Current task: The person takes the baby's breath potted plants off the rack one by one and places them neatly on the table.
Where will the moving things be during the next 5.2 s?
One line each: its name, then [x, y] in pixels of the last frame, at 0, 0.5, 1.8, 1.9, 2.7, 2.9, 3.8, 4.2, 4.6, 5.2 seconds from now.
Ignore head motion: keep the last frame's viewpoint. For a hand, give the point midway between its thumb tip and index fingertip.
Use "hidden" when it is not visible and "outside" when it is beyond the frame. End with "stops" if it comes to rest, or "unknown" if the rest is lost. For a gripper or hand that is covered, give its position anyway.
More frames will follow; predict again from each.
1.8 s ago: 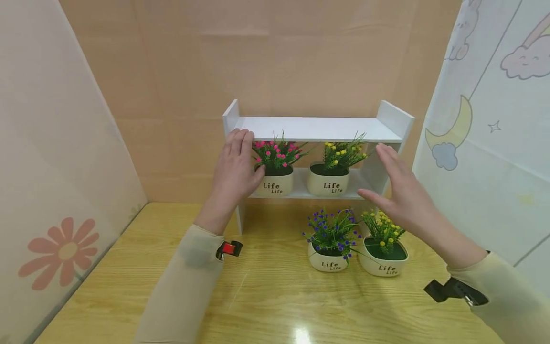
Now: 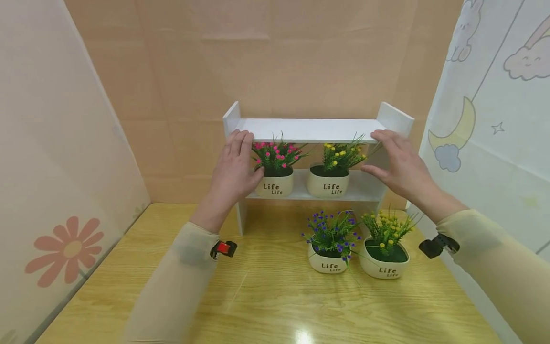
left hand: [260, 151] [261, 149] [264, 180] [264, 182] [263, 180] [265, 177] [270, 171] stops

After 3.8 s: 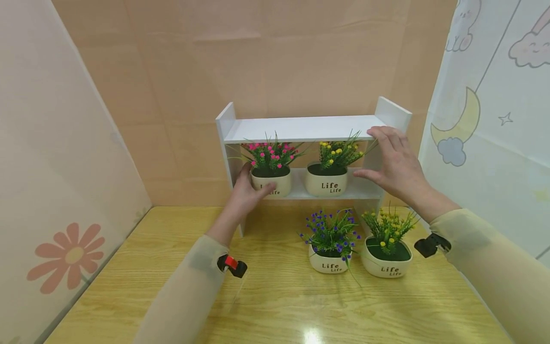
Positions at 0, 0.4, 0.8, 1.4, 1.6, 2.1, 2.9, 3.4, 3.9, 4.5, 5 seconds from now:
pink flowers in cream pot: [272, 173] [272, 173] [271, 173] [271, 173] [271, 173] [270, 177] [268, 188] [267, 200] [268, 213] [269, 224] [273, 231]
left hand: [267, 171] [271, 170] [272, 170] [271, 173] [271, 174] [270, 180] [267, 193] [268, 205] [266, 219] [268, 229] [272, 237]

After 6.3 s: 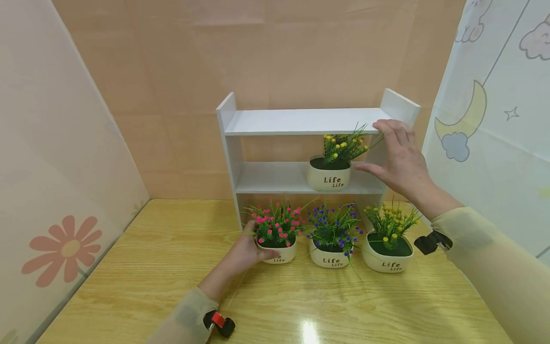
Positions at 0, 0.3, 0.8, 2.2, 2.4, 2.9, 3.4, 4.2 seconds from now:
left hand: [276, 241] [275, 242] [275, 240] [271, 199] [281, 192] [302, 177] [315, 166] [327, 162]

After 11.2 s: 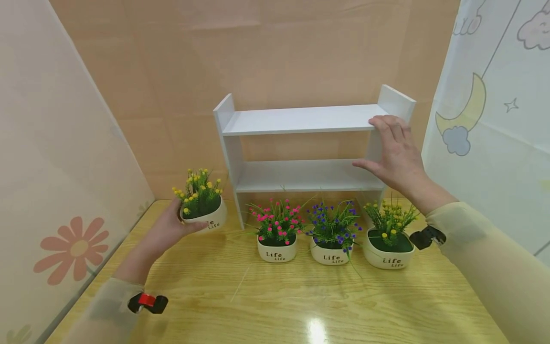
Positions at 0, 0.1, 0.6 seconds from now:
yellow flowers in cream pot: [202, 204] [204, 207] [210, 217]
left hand: [203, 210] [204, 214] [210, 223]

